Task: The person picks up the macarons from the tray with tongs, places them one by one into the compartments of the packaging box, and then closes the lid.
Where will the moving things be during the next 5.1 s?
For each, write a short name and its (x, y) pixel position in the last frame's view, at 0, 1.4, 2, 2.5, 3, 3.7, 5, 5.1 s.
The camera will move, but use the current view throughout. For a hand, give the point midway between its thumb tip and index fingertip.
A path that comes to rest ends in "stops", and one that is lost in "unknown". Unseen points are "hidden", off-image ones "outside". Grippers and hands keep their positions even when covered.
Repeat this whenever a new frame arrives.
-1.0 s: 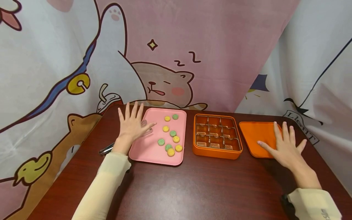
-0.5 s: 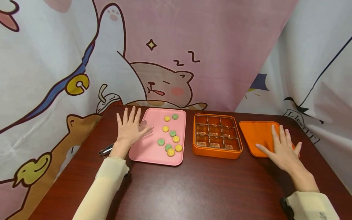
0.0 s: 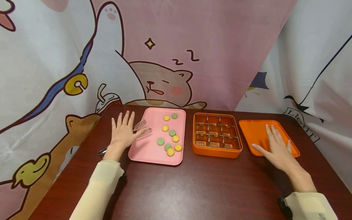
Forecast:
right hand: (265, 135) (248, 139) (244, 141) stops

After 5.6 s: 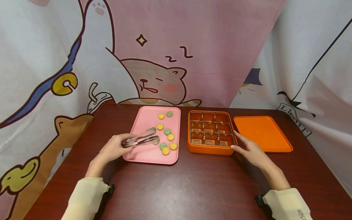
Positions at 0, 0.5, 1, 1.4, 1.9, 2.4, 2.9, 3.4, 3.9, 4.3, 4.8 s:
metal tongs: (129, 142) (133, 146) (137, 149) (139, 149) (141, 151) (141, 152) (141, 152) (143, 148) (144, 145) (138, 147) (134, 148)
left hand: (138, 143) (145, 148) (147, 151) (149, 151) (151, 154) (151, 156) (151, 155) (152, 151) (153, 148) (147, 149) (143, 150)

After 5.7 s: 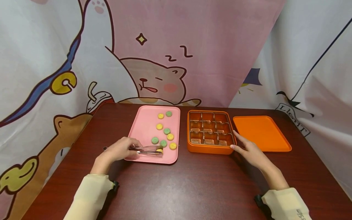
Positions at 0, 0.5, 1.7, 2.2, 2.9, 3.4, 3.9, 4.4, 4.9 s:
metal tongs: (134, 149) (135, 149) (141, 140) (145, 137) (157, 135) (166, 133) (173, 132) (181, 132) (190, 133)
yellow macaron: (159, 151) (160, 150) (167, 139) (171, 134) (183, 132) (191, 130) (198, 129) (206, 130) (215, 131)
left hand: (143, 153) (144, 152) (151, 143) (156, 139) (167, 137) (175, 135) (182, 134) (190, 133) (200, 134)

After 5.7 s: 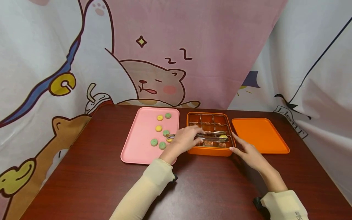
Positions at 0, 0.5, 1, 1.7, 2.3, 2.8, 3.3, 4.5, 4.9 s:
metal tongs: (199, 136) (201, 138) (200, 138) (193, 133) (156, 129) (139, 134) (132, 140) (128, 145) (128, 144)
yellow macaron: (223, 137) (225, 140) (223, 142) (220, 147) stops
left hand: (209, 137) (210, 139) (210, 138) (202, 134) (166, 129) (150, 133) (143, 139) (139, 146) (138, 146)

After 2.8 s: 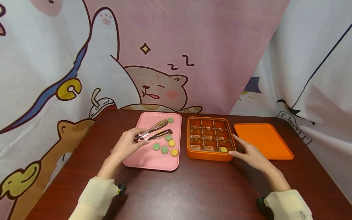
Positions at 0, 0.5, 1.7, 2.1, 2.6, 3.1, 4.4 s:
metal tongs: (141, 137) (135, 144) (130, 149) (131, 148) (130, 147) (130, 146) (139, 139)
green macaron: (156, 147) (156, 147) (156, 145) (155, 144) (155, 143) (155, 140) (163, 133)
left hand: (153, 137) (146, 143) (141, 150) (141, 149) (140, 148) (140, 146) (148, 140)

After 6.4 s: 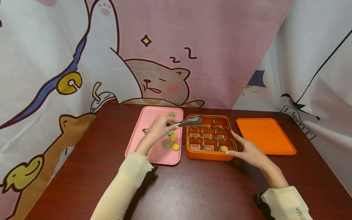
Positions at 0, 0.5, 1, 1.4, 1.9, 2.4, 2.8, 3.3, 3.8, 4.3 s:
metal tongs: (173, 125) (181, 125) (187, 127) (192, 128) (197, 129) (200, 130) stops
green macaron: (198, 121) (205, 122) (213, 124) (218, 126) (222, 128) (225, 129) (224, 130) (224, 131) (223, 138) (223, 138)
left hand: (183, 126) (190, 127) (196, 128) (201, 129) (206, 131) (209, 132) stops

